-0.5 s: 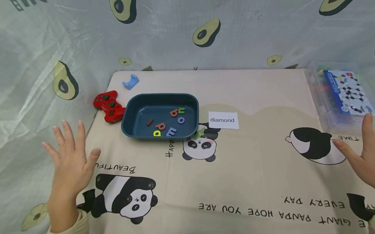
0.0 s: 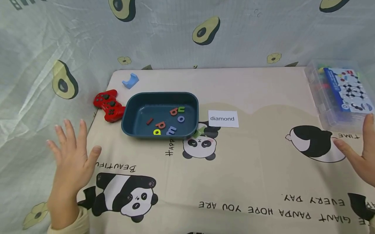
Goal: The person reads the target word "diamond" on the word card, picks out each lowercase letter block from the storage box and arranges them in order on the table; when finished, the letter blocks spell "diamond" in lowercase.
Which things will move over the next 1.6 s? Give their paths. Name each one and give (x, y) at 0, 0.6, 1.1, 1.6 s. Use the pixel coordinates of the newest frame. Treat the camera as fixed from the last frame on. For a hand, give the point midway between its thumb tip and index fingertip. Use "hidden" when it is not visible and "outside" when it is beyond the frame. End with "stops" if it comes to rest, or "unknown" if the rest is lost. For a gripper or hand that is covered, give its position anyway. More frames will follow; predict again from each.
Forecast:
left hand: (90, 132) (92, 128) (113, 122) (124, 121)
right hand: (349, 131) (344, 121) (280, 104) (213, 99)

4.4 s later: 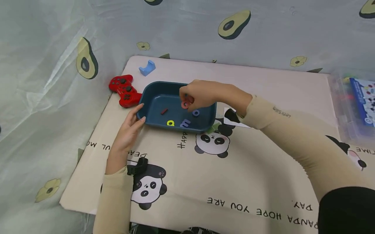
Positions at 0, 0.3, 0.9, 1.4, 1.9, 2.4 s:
red letter d: hidden (217, 113) (226, 137) (219, 141) stops

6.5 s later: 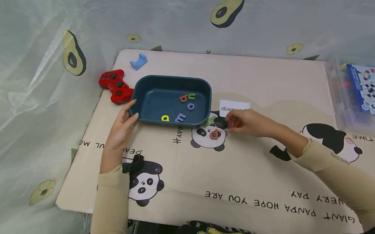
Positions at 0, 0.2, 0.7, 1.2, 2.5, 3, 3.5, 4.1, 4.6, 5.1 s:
yellow letter a: (165, 118) (165, 118) (165, 118) (165, 118) (165, 118) (165, 118) (164, 118) (163, 118) (166, 113) (182, 104)

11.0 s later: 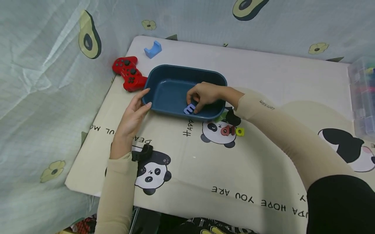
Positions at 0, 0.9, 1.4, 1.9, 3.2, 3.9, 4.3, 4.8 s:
blue letter m: (189, 109) (241, 110) (255, 136) (253, 134) stops
right hand: (190, 108) (242, 112) (256, 138) (254, 136) (230, 104) (199, 100) (199, 101) (197, 103)

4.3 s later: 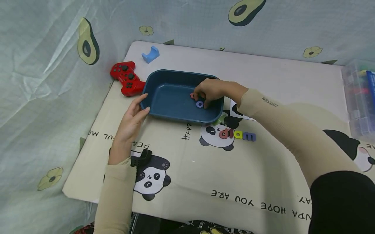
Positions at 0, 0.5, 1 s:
blue letter o: (200, 104) (198, 105) (195, 98)

